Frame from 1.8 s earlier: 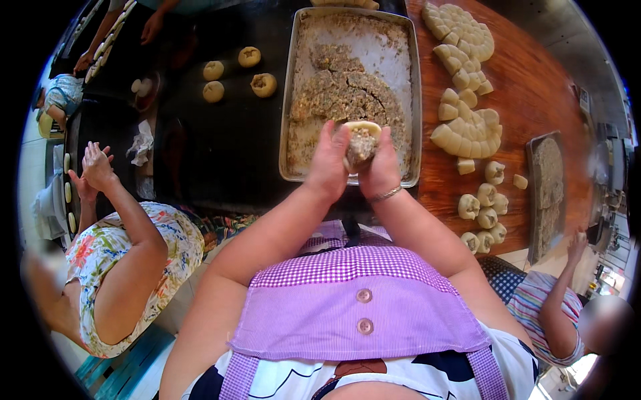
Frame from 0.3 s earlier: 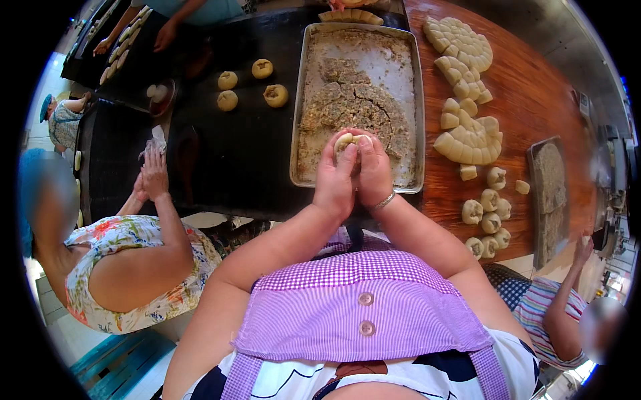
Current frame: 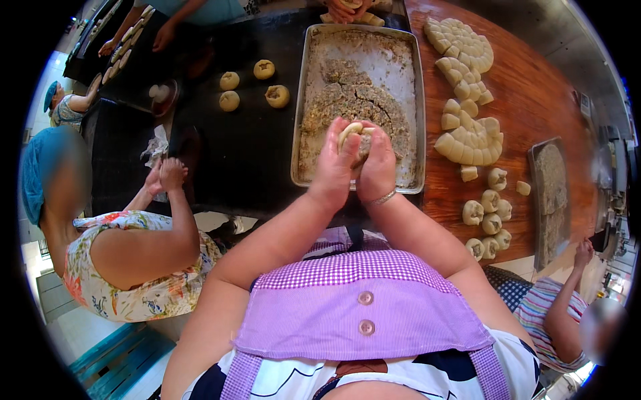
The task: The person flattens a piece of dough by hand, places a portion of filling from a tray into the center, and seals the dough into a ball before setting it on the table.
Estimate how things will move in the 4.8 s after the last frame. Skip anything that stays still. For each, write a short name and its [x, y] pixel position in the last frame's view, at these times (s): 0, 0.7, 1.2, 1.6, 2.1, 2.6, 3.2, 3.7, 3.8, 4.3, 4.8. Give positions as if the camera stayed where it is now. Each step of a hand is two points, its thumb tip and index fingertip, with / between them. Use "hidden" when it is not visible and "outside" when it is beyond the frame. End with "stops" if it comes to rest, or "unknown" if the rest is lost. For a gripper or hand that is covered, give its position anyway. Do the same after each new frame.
stuffed dough ball: [356, 141] [352, 144] [358, 139] [349, 157] [362, 153] [363, 142] [361, 156] [362, 161] [355, 164] [355, 178] [356, 180]
left hand: [346, 135]/[348, 123] [327, 134]/[343, 122] [330, 134]/[343, 125] [341, 142]/[348, 132] [339, 142]/[353, 129] [338, 129]/[352, 115] [361, 170]/[351, 124] [355, 160]/[349, 125] [344, 155]/[344, 127] [349, 158]/[349, 140] [344, 165]/[352, 150]
right hand: [376, 131]/[358, 127] [370, 133]/[357, 129] [374, 134]/[364, 127] [361, 141]/[348, 129] [366, 146]/[364, 122] [375, 137]/[360, 119] [369, 144]/[363, 138] [375, 141]/[352, 143] [373, 140]/[345, 139] [353, 129]/[337, 128] [368, 130]/[329, 144]

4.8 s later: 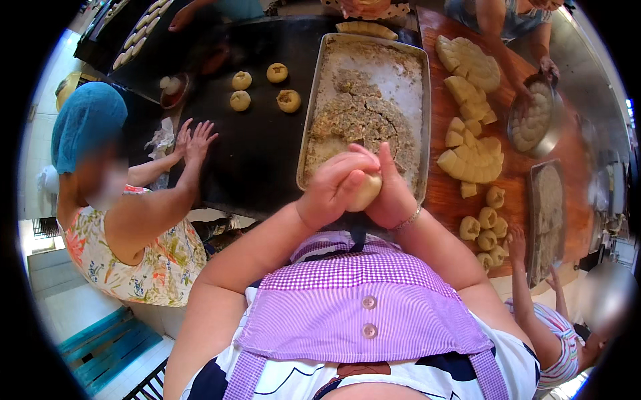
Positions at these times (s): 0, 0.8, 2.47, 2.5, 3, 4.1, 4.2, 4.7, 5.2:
stuffed dough ball: [365, 190] [349, 167] [242, 115] stops
stuffed dough ball: hidden hidden [441, 254] [441, 252] [392, 205] [261, 144] [265, 145] [262, 121] [259, 97]
stuffed dough ball: [472, 262] [472, 262] [472, 262] [472, 262] [472, 262] [455, 239] [410, 199] [276, 142] [287, 95]
left hand: [364, 175]/[370, 161] [358, 170]/[346, 131] [300, 148]/[303, 134] [307, 153]/[311, 139] [374, 227]/[385, 178] [271, 151]/[260, 134] [273, 145]/[267, 137] [272, 109]/[271, 104] [381, 214]/[394, 193]
right hand: [386, 143]/[344, 153] [369, 133]/[343, 128] [434, 255]/[451, 254] [436, 251]/[454, 253] [385, 218]/[405, 192] [445, 241]/[461, 240] [404, 212]/[423, 202] [285, 156]/[288, 132] [445, 249]/[470, 253]

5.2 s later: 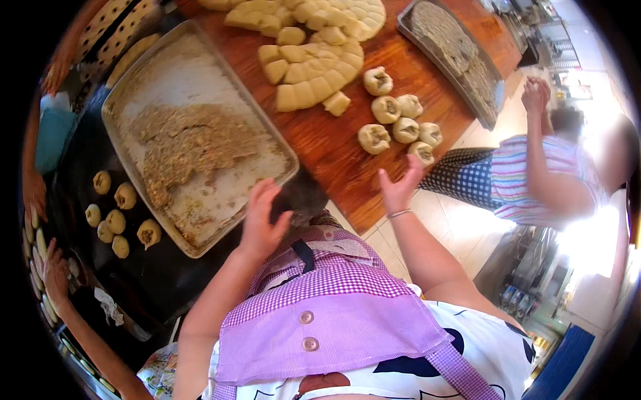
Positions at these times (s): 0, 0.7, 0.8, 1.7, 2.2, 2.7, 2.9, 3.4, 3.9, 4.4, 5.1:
stuffed dough ball: [374, 138] [404, 175] [412, 173] [157, 265] [139, 248] stops
stuffed dough ball: [421, 154] [410, 155] [409, 155] [146, 247] [136, 223] stops
stuffed dough ball: [430, 134] [429, 141] [424, 141] [139, 223] [152, 221] stops
stuffed dough ball: hidden hidden hidden hidden [132, 262] [118, 253] stops
stuffed dough ball: [386, 109] [386, 109] [386, 109] [386, 109] [386, 109] [386, 109] [386, 109] [367, 109] [365, 118] [356, 132] [105, 208]
stuffed dough ball: [406, 130] [406, 130] [406, 130] [406, 130] [406, 130] [406, 130] [406, 130] [406, 130] [406, 130] [372, 130] [111, 192]
stuffed dough ball: hidden hidden hidden hidden hidden [403, 148] [403, 148] [401, 128] [406, 133] [389, 132] [117, 170]
left hand: [284, 213]/[276, 186] [399, 185]/[399, 147] [410, 183]/[404, 143] [169, 263]/[137, 248] [137, 258]/[124, 256] [152, 218]/[139, 211] [308, 169]/[309, 140] [359, 126]/[361, 94] [363, 136]/[357, 105] [364, 151]/[355, 121] [121, 205]/[109, 194]
right hand: [379, 171]/[407, 156] [412, 150]/[432, 133] [409, 147]/[432, 133] [149, 239]/[136, 212] [192, 198]/[182, 188] [360, 154]/[372, 145] [396, 160]/[422, 152] [392, 138]/[405, 123] [397, 131]/[405, 124] [389, 131]/[383, 122] [112, 183]/[116, 167]

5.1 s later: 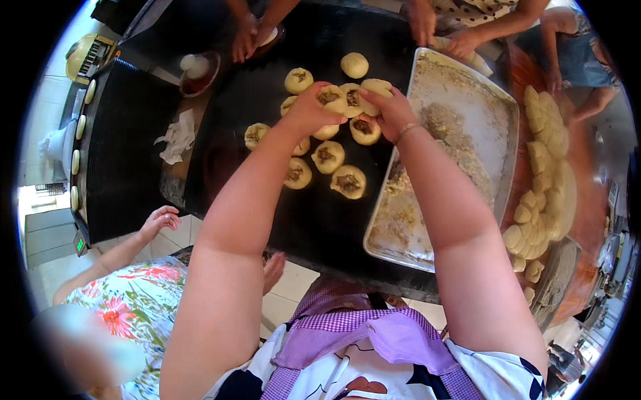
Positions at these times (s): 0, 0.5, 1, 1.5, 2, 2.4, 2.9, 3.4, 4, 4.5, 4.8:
stuffed dough ball: [330, 99] [256, 95] [241, 106] stops
stuffed dough ball: [376, 95] [381, 89] [383, 82] stops
stuffed dough ball: [531, 264] [531, 264] [531, 264] [530, 265] [516, 282] [277, 215] [204, 225] [350, 267] [461, 319] [456, 339] [451, 341]
stuffed dough ball: [526, 291] [526, 291] [526, 291] [528, 291] [510, 292] [420, 243] [290, 182] stops
left hand: [345, 123]/[335, 92] [271, 95]/[255, 94] [475, 198]/[491, 181] [518, 274]/[539, 255] [506, 293]/[525, 268] [312, 213]/[248, 198] [232, 218]/[186, 211] [369, 292]/[340, 229] [469, 332]/[473, 295] [469, 341]/[471, 308] [461, 350]/[464, 311]
right hand: [361, 95]/[370, 89] [378, 88]/[398, 75] [488, 277]/[501, 270] [515, 284]/[531, 286] [496, 285]/[514, 282] [399, 248]/[426, 215] [293, 194]/[296, 158] [365, 224]/[330, 233] [473, 279]/[440, 276] [477, 276]/[435, 285] [470, 304]/[438, 289]

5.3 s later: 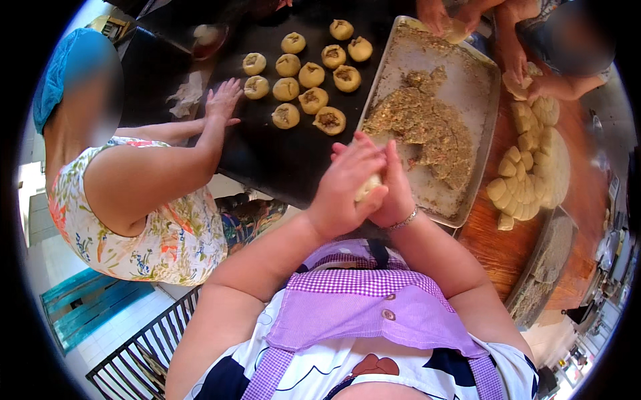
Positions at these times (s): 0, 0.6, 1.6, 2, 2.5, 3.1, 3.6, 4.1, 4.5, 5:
stuffed dough ball: [368, 187] [300, 137] [301, 137] [301, 137] [301, 137] [301, 137] [301, 137] [301, 137] [301, 137] hidden
cut piece of dough: [505, 221] [505, 221] [493, 247] [476, 262] [499, 277] [482, 275] [479, 275] [476, 276] [471, 274] [466, 271]
left hand: [384, 192]/[378, 158] [283, 127]/[291, 128] [357, 193]/[365, 178] [384, 200]/[396, 185] [374, 210]/[386, 199] [384, 223]/[395, 218] [385, 231]/[396, 226] [432, 260]/[447, 244] [463, 280]/[488, 264] [473, 264]/[491, 246]
right hand: [395, 140]/[354, 136] [418, 167]/[406, 164] [478, 246]/[491, 244] [464, 256]/[482, 259] [494, 272]/[505, 275] [492, 264]/[503, 261] [485, 251]/[501, 247] [489, 284]/[500, 290] [492, 277]/[500, 275] [493, 256]/[506, 253]

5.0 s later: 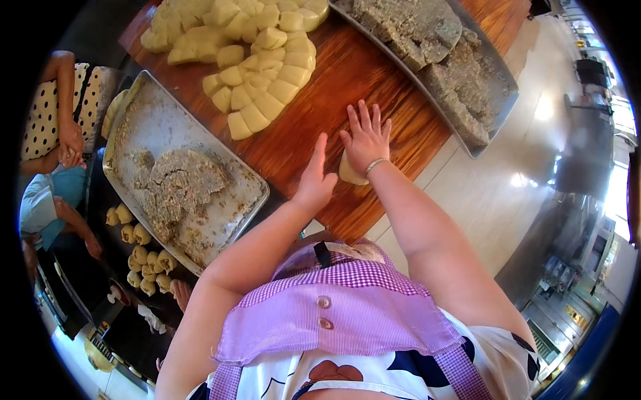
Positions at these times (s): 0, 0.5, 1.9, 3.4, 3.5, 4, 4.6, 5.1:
cut piece of dough: [351, 170] hidden [220, 255] [214, 245] [207, 245] [202, 242] [216, 248] [219, 257]
portion of meat filling: hidden hidden hidden [215, 257] [209, 257] [201, 248] [209, 260] [212, 268]
left hand: [332, 173]/[324, 136] [313, 192]/[305, 161] [182, 266]/[204, 240] [190, 250]/[200, 234] [185, 249]/[195, 233] [185, 250]/[187, 238] [187, 257]/[196, 245] [187, 267]/[201, 251]
right hand: [345, 130]/[354, 105] [334, 156]/[343, 127] [245, 204]/[247, 190] [220, 246]/[198, 241] [215, 252]/[193, 246] [189, 229]/[188, 235] [206, 228]/[208, 226] [238, 196]/[239, 183]

